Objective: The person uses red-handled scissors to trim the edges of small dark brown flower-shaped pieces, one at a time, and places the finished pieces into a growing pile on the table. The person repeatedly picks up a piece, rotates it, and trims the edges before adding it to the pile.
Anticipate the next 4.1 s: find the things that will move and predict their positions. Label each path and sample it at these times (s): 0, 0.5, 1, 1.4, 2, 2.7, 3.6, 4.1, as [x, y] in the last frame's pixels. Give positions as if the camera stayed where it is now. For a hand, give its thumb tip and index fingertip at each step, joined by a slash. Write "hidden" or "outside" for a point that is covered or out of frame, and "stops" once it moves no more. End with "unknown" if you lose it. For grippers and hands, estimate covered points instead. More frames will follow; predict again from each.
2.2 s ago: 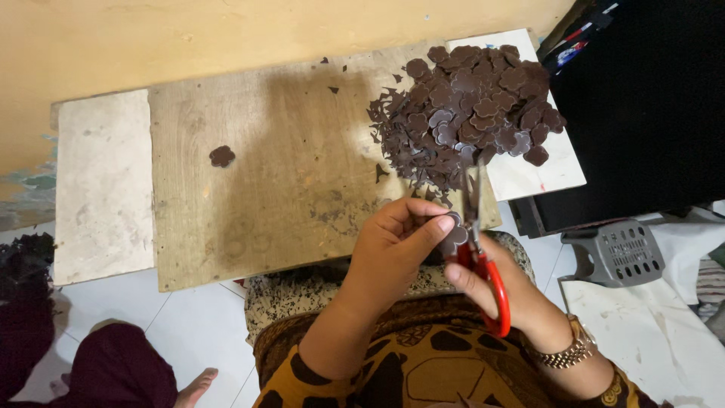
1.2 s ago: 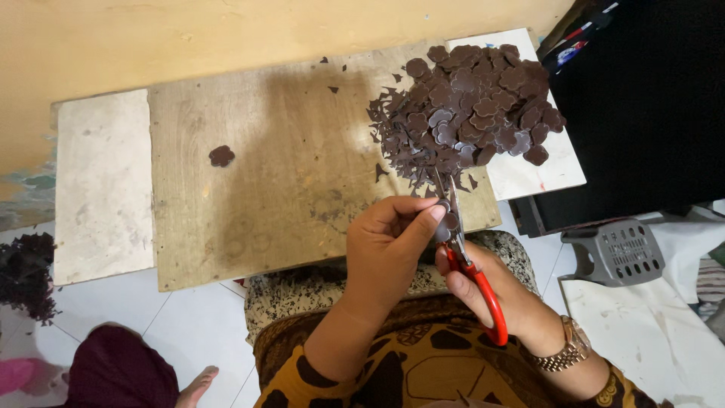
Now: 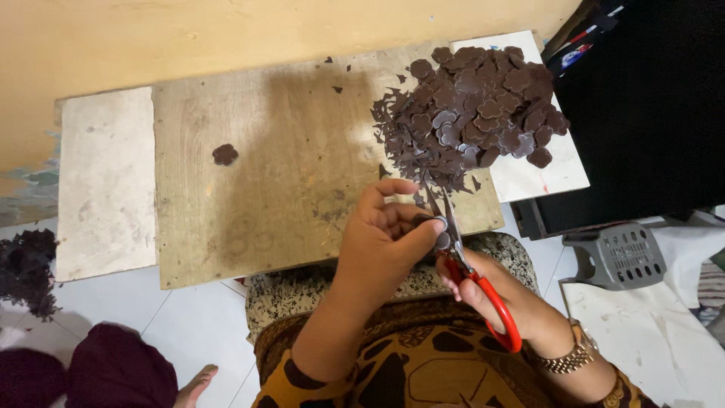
red-handled scissors: [458, 249] [457, 255] [454, 244] [450, 248] [452, 247] [450, 227] [451, 213] [453, 216]
dark brown flower-shaped piece: [436, 232] [428, 233] [425, 223] [427, 222] [428, 223] [423, 204] [420, 181] [422, 185]
left hand: [433, 228]/[414, 191] [431, 228]/[402, 203] [431, 222]/[429, 211] [427, 220]/[409, 188] [427, 220]/[405, 189] [425, 200]/[405, 172] [425, 182]/[425, 193] [425, 184]/[425, 197]
right hand: [467, 281]/[452, 287] [468, 288]/[465, 292] [459, 276]/[456, 280] [455, 271]/[442, 284] [462, 275]/[451, 284] [456, 252]/[450, 269] [456, 238]/[448, 256] [459, 240]/[453, 259]

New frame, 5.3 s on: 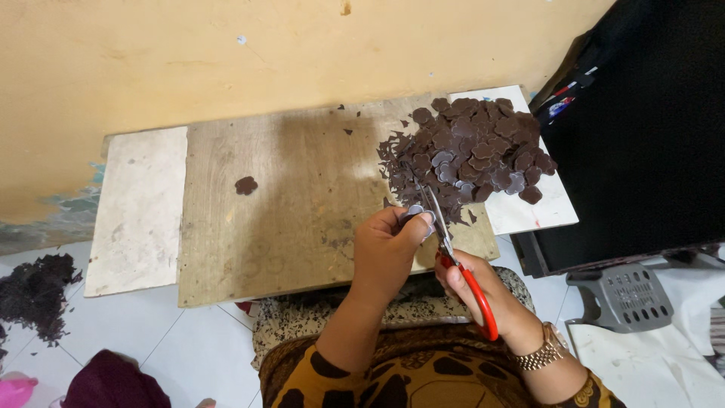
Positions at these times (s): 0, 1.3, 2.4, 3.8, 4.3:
left hand: [424, 218]/[427, 225] [420, 225]/[423, 227] [419, 222]/[419, 227] [418, 237]/[416, 238] [420, 233]/[417, 237]
right hand: [451, 267]/[451, 287] [450, 272]/[455, 289] [445, 279]/[440, 289] [458, 291]/[453, 295] [456, 285]/[450, 295]

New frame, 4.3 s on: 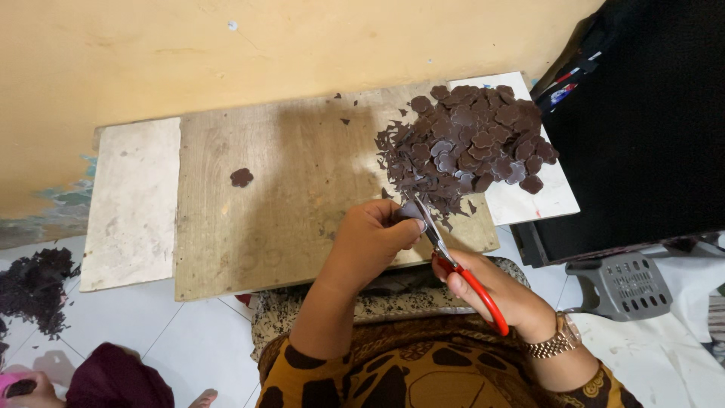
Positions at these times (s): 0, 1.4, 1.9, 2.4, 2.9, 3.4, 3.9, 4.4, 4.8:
red-handled scissors: [444, 250] [451, 249] [454, 251] [456, 248] [457, 244] [456, 241] [454, 236] [515, 206] [536, 214]
dark brown flower-shaped piece: [411, 215] [418, 219] [428, 220] [433, 226] [435, 224] [439, 222] [436, 220] [429, 219] [442, 227]
left hand: [418, 224]/[416, 228] [390, 204]/[407, 205] [427, 225]/[421, 216] [429, 224]/[427, 220] [434, 222]/[429, 219] [436, 220]/[429, 218] [434, 219]/[427, 218] [431, 229]/[430, 213] [437, 236]/[433, 223]
right hand: [455, 277]/[450, 286] [466, 275]/[461, 286] [468, 279]/[448, 284] [474, 275]/[436, 274] [469, 271]/[452, 282] [457, 262]/[455, 275] [455, 258]/[452, 274] [460, 236]/[472, 233] [464, 240]/[482, 235]

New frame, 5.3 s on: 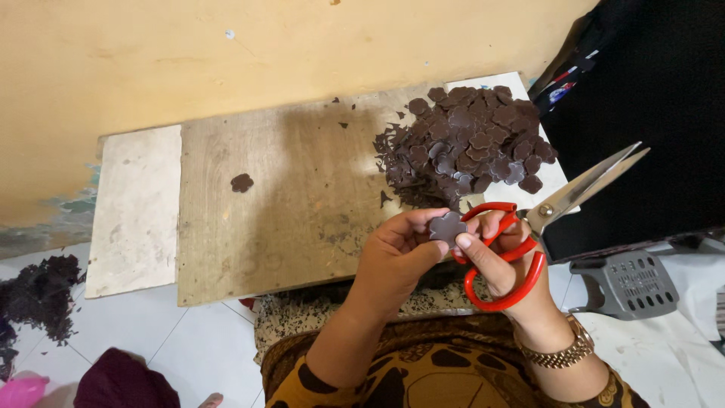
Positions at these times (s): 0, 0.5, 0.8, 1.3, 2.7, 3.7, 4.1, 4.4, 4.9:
red-handled scissors: [537, 215] [489, 211] [475, 219] [488, 206] [527, 198] [520, 192] stops
dark brown flower-shaped piece: [446, 228] [347, 210] [248, 203] hidden [241, 194] stops
left hand: [441, 246]/[445, 217] [346, 211]/[340, 200] [251, 201]/[237, 196] [289, 202]/[243, 172] [429, 164]/[424, 158] [470, 203]/[466, 184] [462, 208]/[466, 197] [467, 221]/[471, 201] [467, 216]/[450, 170]
right hand: [466, 240]/[485, 235] [454, 223]/[466, 226] [448, 235]/[456, 239] [465, 226]/[467, 232] [510, 201]/[491, 213] [490, 196]/[478, 189] [487, 191]/[481, 196] [482, 197]/[486, 190] [480, 195]/[472, 196]

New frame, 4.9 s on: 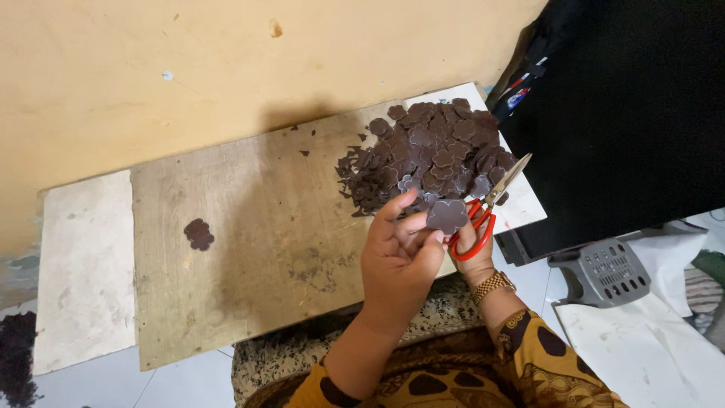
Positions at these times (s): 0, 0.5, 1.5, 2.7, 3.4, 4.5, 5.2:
dark brown flower-shaped piece: [447, 215] [446, 220] [444, 228] [433, 213] [421, 238] [421, 258] [439, 266]
left hand: [436, 241]/[413, 196] [435, 238]/[434, 220] [449, 250]/[434, 227] [418, 231]/[412, 200] [418, 260]/[400, 221] [410, 270]/[403, 261] [422, 273]/[429, 285]
right hand: [450, 209]/[443, 210] [458, 204]/[455, 210] [456, 198]/[456, 203] [452, 195]/[453, 202] [447, 196]/[451, 207] [449, 201]/[451, 210] [449, 217]/[442, 226]

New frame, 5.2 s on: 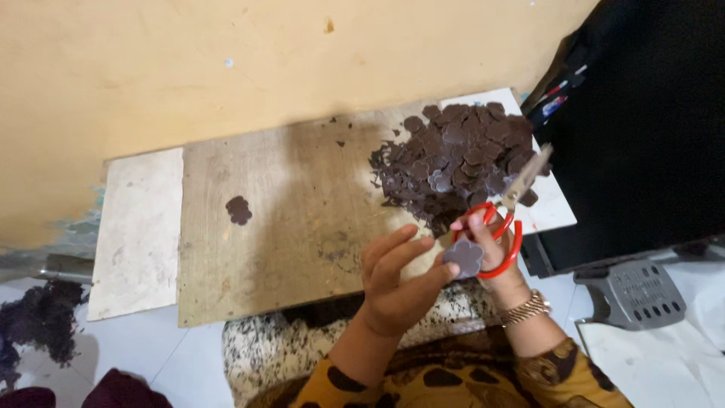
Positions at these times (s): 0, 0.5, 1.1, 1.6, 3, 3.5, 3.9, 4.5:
red-handled scissors: [509, 204] [585, 228] [575, 232] [576, 227] [571, 230] [534, 237] [473, 253] [456, 264]
dark brown flower-shaped piece: [463, 257] [483, 246] [473, 252] [471, 250] [463, 247] [446, 237] [437, 220] [428, 216]
left hand: [448, 259]/[454, 268] [455, 262]/[448, 229] [465, 270]/[462, 237] [466, 266]/[460, 233] [460, 262]/[458, 252] [440, 245]/[435, 233] [429, 237]/[425, 221] [426, 235]/[414, 216]
right hand: [476, 214]/[468, 223] [494, 260]/[518, 255] [487, 266]/[511, 261] [498, 257]/[514, 256] [488, 256]/[510, 254] [474, 264]/[490, 274] [449, 303]/[454, 294] [446, 323]/[444, 297]

